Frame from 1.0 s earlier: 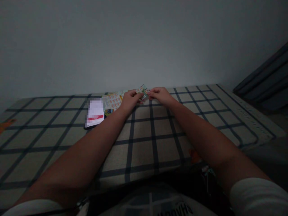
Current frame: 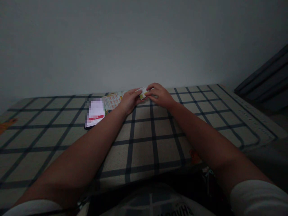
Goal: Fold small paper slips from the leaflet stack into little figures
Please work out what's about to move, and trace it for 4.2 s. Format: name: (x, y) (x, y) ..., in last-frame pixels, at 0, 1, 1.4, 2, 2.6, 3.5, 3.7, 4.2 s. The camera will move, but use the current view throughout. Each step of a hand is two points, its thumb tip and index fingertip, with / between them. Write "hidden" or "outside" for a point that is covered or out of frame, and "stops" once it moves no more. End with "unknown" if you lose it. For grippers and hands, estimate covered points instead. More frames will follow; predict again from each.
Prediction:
small folded printed paper slip: (144, 93) (143, 96) (142, 95) (145, 98) (148, 97) (148, 89) stops
left hand: (144, 90)/(144, 90) (145, 94)/(145, 92) (144, 93)/(144, 90) (145, 91)/(146, 92) (149, 97)/(149, 91) (146, 93)/(144, 87) stops
right hand: (148, 96)/(145, 96) (143, 100)/(143, 100) (145, 100)/(142, 99) (147, 94)/(146, 95) (148, 92)/(148, 93) (151, 88)/(151, 90) stops

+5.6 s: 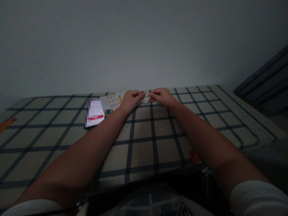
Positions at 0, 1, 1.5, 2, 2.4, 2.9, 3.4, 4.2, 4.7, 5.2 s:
small folded printed paper slip: (146, 98) (149, 97) (149, 95) (148, 95) (150, 93) (147, 91) (146, 90) (147, 94) (147, 92) (148, 92)
left hand: (146, 94)/(145, 97) (147, 94)/(146, 95) (146, 93)/(147, 95) (146, 92)/(146, 93) (148, 92)/(147, 94) (146, 93)/(144, 95) (144, 92)/(142, 94) (145, 90)/(143, 98) (143, 90)/(145, 96) (146, 94)/(146, 91)
right hand: (147, 95)/(148, 98) (149, 91)/(150, 93) (144, 95)/(148, 100) (145, 92)/(148, 98) (145, 97)/(147, 98) (146, 95)/(150, 98) (145, 96)/(149, 99) (149, 96)/(152, 99) (149, 92)/(152, 95) (150, 91)/(151, 91)

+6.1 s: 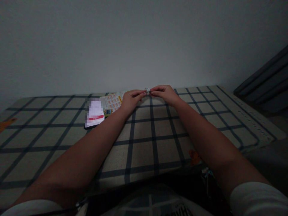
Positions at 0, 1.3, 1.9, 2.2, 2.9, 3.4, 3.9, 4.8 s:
colorful green leaflet stack: (113, 102) (113, 102) (113, 102) (113, 102) (113, 102) (113, 102) (112, 103) (119, 99)
left hand: (147, 94)/(147, 92) (147, 95)/(147, 97) (146, 94)/(146, 98) (146, 93)/(146, 95) (146, 92)/(146, 94) (148, 93)/(148, 94) (143, 94)/(138, 86) (140, 101)/(136, 92)

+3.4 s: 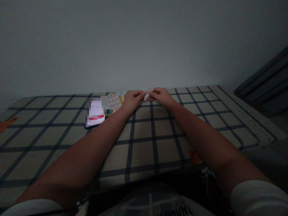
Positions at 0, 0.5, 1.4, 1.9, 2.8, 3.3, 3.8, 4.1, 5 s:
colorful green leaflet stack: (113, 102) (112, 102) (119, 98) stops
left hand: (148, 93)/(148, 94) (143, 94)/(138, 86) (140, 100)/(136, 92) (148, 91)/(148, 92) (144, 91)/(143, 93) (145, 92)/(145, 95) (147, 93)/(146, 96) (147, 92)/(145, 98) (141, 89)/(143, 93)
right hand: (146, 93)/(150, 96) (147, 94)/(150, 97) (147, 94)/(150, 96) (147, 94)/(151, 95) (144, 97)/(146, 100) (144, 100)/(147, 104) (145, 97)/(148, 100) (144, 98)/(149, 102) (143, 101)/(149, 105)

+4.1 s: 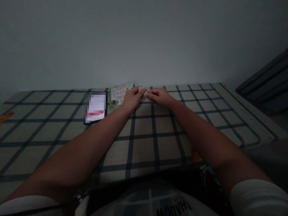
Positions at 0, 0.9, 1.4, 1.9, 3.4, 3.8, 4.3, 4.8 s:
left hand: (148, 89)/(145, 95) (142, 84)/(144, 90) (144, 86)/(143, 84) (144, 91)/(148, 89) (149, 94)/(146, 86) (148, 93)/(146, 86) (147, 94)/(146, 86) (144, 90)/(143, 83)
right hand: (145, 94)/(149, 99) (144, 98)/(150, 102) (145, 88)/(148, 92) (145, 90)/(147, 91) (146, 92)/(146, 89) (148, 90)/(147, 89) (149, 92)/(145, 89) (151, 91)/(146, 91)

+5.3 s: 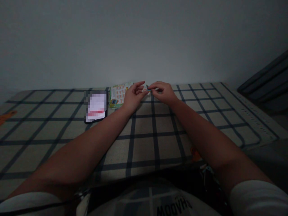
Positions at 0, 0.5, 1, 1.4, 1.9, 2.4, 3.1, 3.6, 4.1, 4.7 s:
left hand: (148, 92)/(145, 83) (150, 92)/(149, 90) (145, 87)/(143, 86) (146, 87)/(143, 87) (148, 94)/(146, 90) (147, 93)/(148, 91) (148, 91)/(145, 88) (147, 89)/(146, 88) (147, 89)/(147, 89) (148, 89)/(146, 94)
right hand: (150, 91)/(147, 89) (149, 91)/(149, 92) (151, 85)/(153, 85) (154, 80)/(156, 81) (151, 83)/(154, 83) (150, 84)/(154, 84) (150, 83)/(154, 83) (150, 82)/(155, 83) (147, 89)/(150, 92) (148, 86)/(150, 90)

